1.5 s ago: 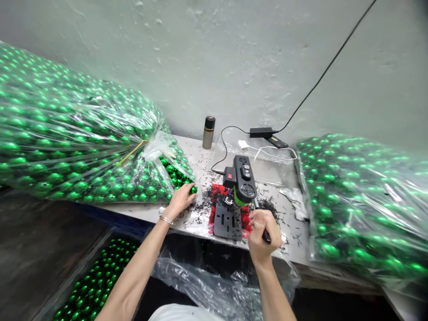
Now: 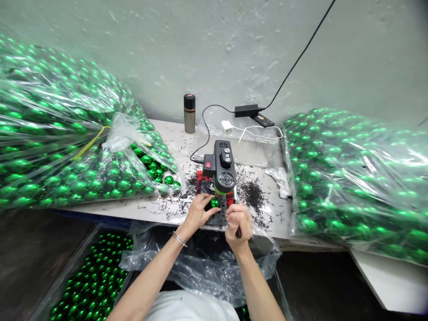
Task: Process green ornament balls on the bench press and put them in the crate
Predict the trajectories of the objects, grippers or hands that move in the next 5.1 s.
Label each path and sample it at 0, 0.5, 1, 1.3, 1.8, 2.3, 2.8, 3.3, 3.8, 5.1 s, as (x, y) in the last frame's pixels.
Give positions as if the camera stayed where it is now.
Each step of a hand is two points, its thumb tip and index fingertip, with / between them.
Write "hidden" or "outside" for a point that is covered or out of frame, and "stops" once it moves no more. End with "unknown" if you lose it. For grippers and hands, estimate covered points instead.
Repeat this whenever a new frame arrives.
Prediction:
green ornament ball: (215, 203) (213, 203) (210, 211) (198, 251) hidden hidden hidden hidden hidden hidden
green ornament ball: (169, 180) (169, 180) (169, 180) (171, 180) (174, 179) (208, 200) (211, 203) (215, 202) (215, 202) hidden
black press lever handle: (237, 231) (234, 230) (252, 216) (247, 223) (245, 225) (252, 217) (249, 222) (244, 228) (235, 231) (246, 224)
left hand: (219, 206)/(216, 198) (219, 207)/(217, 199) (218, 215)/(215, 202) (177, 185)/(179, 178) (179, 178)/(177, 172) (212, 202)/(209, 196) (212, 207)/(210, 198) (217, 206)/(215, 198) (216, 206)/(215, 198) (182, 182)/(180, 177)
right hand: (233, 216)/(226, 221) (231, 219)/(225, 222) (241, 199)/(234, 211) (239, 203)/(233, 219) (237, 205)/(231, 219) (241, 196)/(237, 212) (240, 202)/(233, 215) (237, 209)/(230, 219) (233, 221)/(226, 224) (238, 204)/(233, 219)

